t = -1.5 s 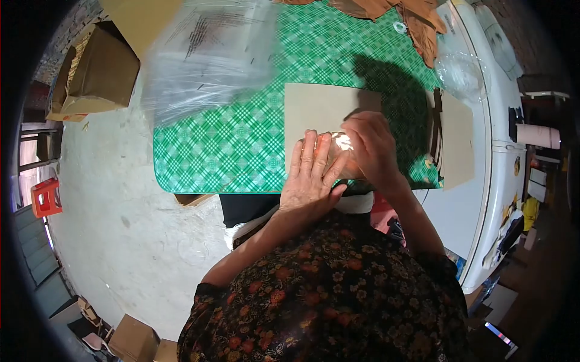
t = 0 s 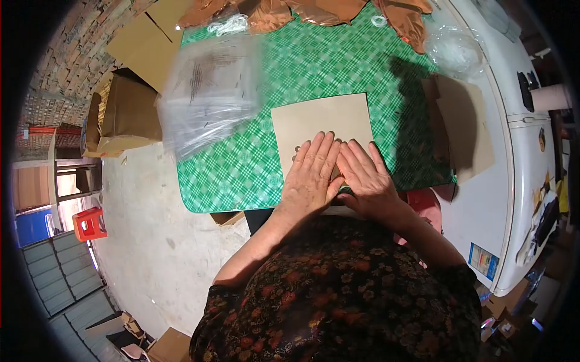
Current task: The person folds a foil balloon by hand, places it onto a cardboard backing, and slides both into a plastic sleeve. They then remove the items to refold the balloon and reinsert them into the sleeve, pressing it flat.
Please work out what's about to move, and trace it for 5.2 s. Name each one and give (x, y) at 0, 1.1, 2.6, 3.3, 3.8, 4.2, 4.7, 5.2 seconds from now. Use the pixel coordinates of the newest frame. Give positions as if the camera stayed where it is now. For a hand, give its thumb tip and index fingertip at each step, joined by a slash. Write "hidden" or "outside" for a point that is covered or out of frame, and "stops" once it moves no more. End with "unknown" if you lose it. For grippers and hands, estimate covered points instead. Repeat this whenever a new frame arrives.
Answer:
folded copper foil balloon: (336, 172) (336, 164) (324, 156) (324, 155) (302, 152) (223, 170) (210, 190) (219, 185)
beige cardboard backing card: (324, 131) (328, 111) (345, 74) (345, 74) (345, 74) (350, 109) (352, 120) (342, 127)
left hand: (340, 179)/(336, 141) (341, 180)/(335, 141) (320, 147)/(314, 110) (332, 155)/(321, 142) (291, 153)/(294, 143) (209, 174)/(207, 170) (197, 196)/(199, 188) (204, 191)/(205, 184)
right hand: (334, 195)/(342, 153) (345, 73)/(346, 66) (334, 206)/(336, 165) (331, 206)/(336, 165) (362, 137)/(374, 105) (331, 167)/(345, 136) (340, 120)/(360, 88) (328, 147)/(334, 109)

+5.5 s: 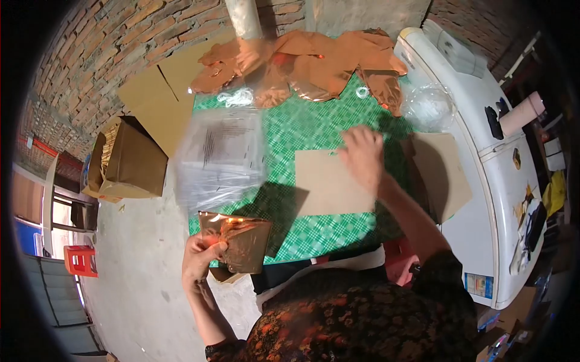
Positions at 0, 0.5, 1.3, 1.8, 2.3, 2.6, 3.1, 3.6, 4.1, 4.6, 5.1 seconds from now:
folded copper foil balloon: (236, 241) (235, 237) (338, 164) (338, 175) (335, 175) (334, 175) (343, 173) (342, 176) (341, 181) (342, 183) (335, 217)
beige cardboard backing card: (334, 182) (334, 182) (334, 182) (334, 182) (334, 182) (334, 182) (334, 182) (334, 182) (334, 182) (334, 182) (328, 219)
small white ribbon coil: (362, 91) (352, 103) hidden hidden hidden hidden hidden hidden hidden hidden hidden
left hand: (224, 245)/(221, 241) (222, 241)/(219, 241) (328, 178)/(331, 169) (341, 194)/(341, 187) (336, 199)/(337, 191) (336, 199)/(336, 190) (343, 180)/(339, 157) (336, 181)/(335, 156) (341, 185)/(339, 158) (341, 190)/(337, 163) (334, 220)/(329, 192)
right hand: (341, 151)/(344, 136) (359, 107)/(359, 108) (372, 193)/(374, 183) (356, 198)/(353, 184) (350, 200)/(348, 188) (350, 199)/(348, 187) (351, 199)/(345, 188) (351, 202)/(345, 185) (354, 223)/(359, 195) (338, 197)/(355, 163) (354, 224)/(363, 192)

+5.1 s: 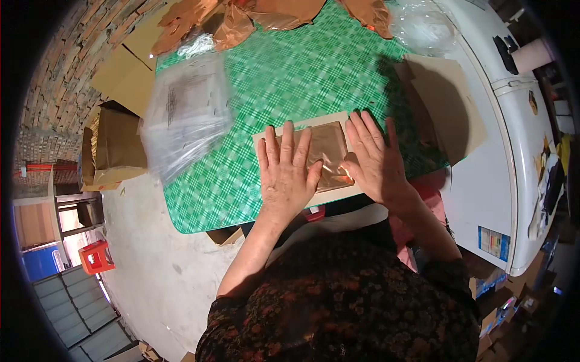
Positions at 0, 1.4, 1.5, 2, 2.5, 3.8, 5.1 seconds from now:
folded copper foil balloon: (317, 158) (322, 161) (322, 160) (321, 159) (320, 159) (320, 154) (296, 164)
left hand: (318, 162)/(307, 128) (338, 165)/(333, 129) (337, 165)/(333, 129) unknown
right hand: (343, 166)/(349, 124) (356, 173)/(352, 143) (357, 173)/(351, 142) (354, 178)/(349, 151) (355, 180)/(346, 158) (336, 189)/(337, 162) (291, 163)/(285, 133)

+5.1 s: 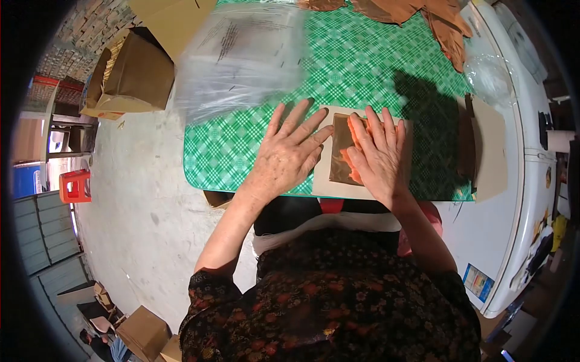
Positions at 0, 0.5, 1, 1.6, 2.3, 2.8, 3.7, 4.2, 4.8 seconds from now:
folded copper foil balloon: (355, 151) (356, 151) (358, 152) (357, 152) (360, 153) (371, 147) (372, 169) (368, 176) (368, 179)
beige cardboard backing card: (362, 154) (362, 154) (362, 154) (362, 154) (362, 154) (362, 154) (361, 167) (361, 179) (366, 180)
left hand: (317, 149)/(331, 127) (323, 154)/(336, 132) (320, 153)/(331, 135) (338, 135)/(339, 114) (338, 112)/(344, 87) (388, 144)/(375, 95) (382, 159)/(380, 127) (380, 171)/(376, 134) (274, 54)/(265, 48)
right hand: (349, 148)/(355, 116) (343, 153)/(349, 119) (341, 155)/(347, 120) (338, 160)/(347, 120) (337, 161)/(350, 122) (340, 161)/(357, 117) (364, 214)/(350, 205) (357, 207)/(361, 185) (372, 201)/(367, 199)

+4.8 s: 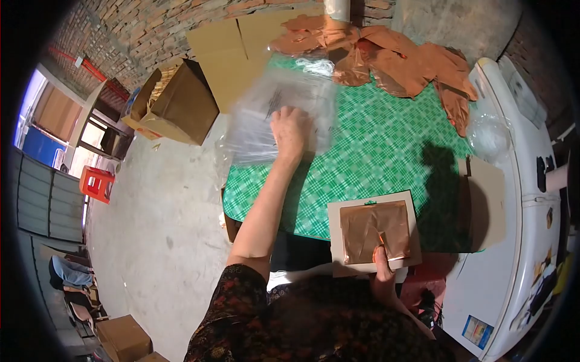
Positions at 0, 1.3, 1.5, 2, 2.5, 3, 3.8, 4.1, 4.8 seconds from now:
folded copper foil balloon: (375, 233) (381, 225) (380, 224) (382, 222) (382, 221) (398, 217) (407, 225) stops
beige cardboard backing card: (374, 233) (380, 225) (380, 224) (382, 222) (382, 221) (396, 218) (406, 228) stops
clear plastic sleeve: (283, 113) (285, 114) (286, 114) (286, 113) (286, 112) (352, 112) (386, 167) (383, 168) (385, 176)
left hand: (310, 120)/(304, 115) (289, 115)/(296, 110) (289, 113)/(292, 106) (287, 116)/(293, 115) (291, 118)/(293, 108) (335, 139)/(345, 119) (378, 202)/(389, 190) (381, 196)/(383, 186) (392, 205)/(385, 201)
right hand: (377, 251)/(374, 249) (389, 243)/(378, 245) (389, 241)/(380, 241) (391, 238)/(382, 242) (388, 237)/(383, 243) (399, 240)/(403, 225) (409, 242)/(402, 232) (413, 239)/(407, 232) (415, 238)/(407, 232)

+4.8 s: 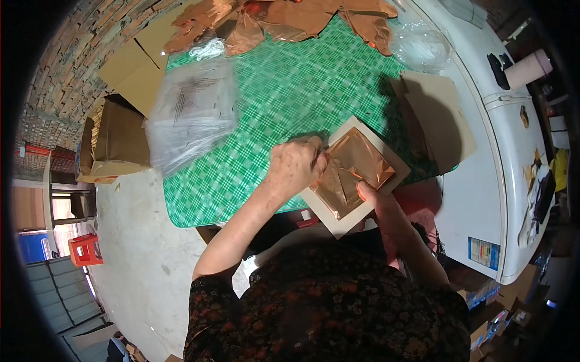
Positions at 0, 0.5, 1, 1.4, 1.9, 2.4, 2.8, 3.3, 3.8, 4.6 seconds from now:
folded copper foil balloon: (351, 173) (335, 173) (336, 170) (337, 169) (313, 193) (312, 206) (312, 210) (308, 223) stops
beige cardboard backing card: (351, 176) (335, 176) (334, 172) (338, 172) (311, 195) (310, 207) (309, 212) (305, 218) (306, 216) (304, 212)
clear plastic sleeve: (301, 127) (295, 128) (297, 135) (322, 143) (305, 177) (307, 186) (306, 194) (304, 212) stops
left hand: (321, 154)/(312, 152) (318, 156)/(315, 144) (326, 170)/(320, 160) (277, 164)/(266, 153) (283, 224)/(279, 214) (273, 233)/(278, 220) (269, 232)/(277, 223) (270, 240)/(274, 234) (275, 244)/(279, 234) (277, 244)/(277, 225)
right hand: (362, 181)/(353, 176) (347, 182)/(341, 166) (342, 183)/(335, 168) (350, 185)/(336, 178) (315, 225)/(300, 231) (367, 215)/(359, 205) (358, 214)/(351, 218) (353, 216)/(349, 227) (354, 219)/(351, 223) (350, 226)/(340, 220)

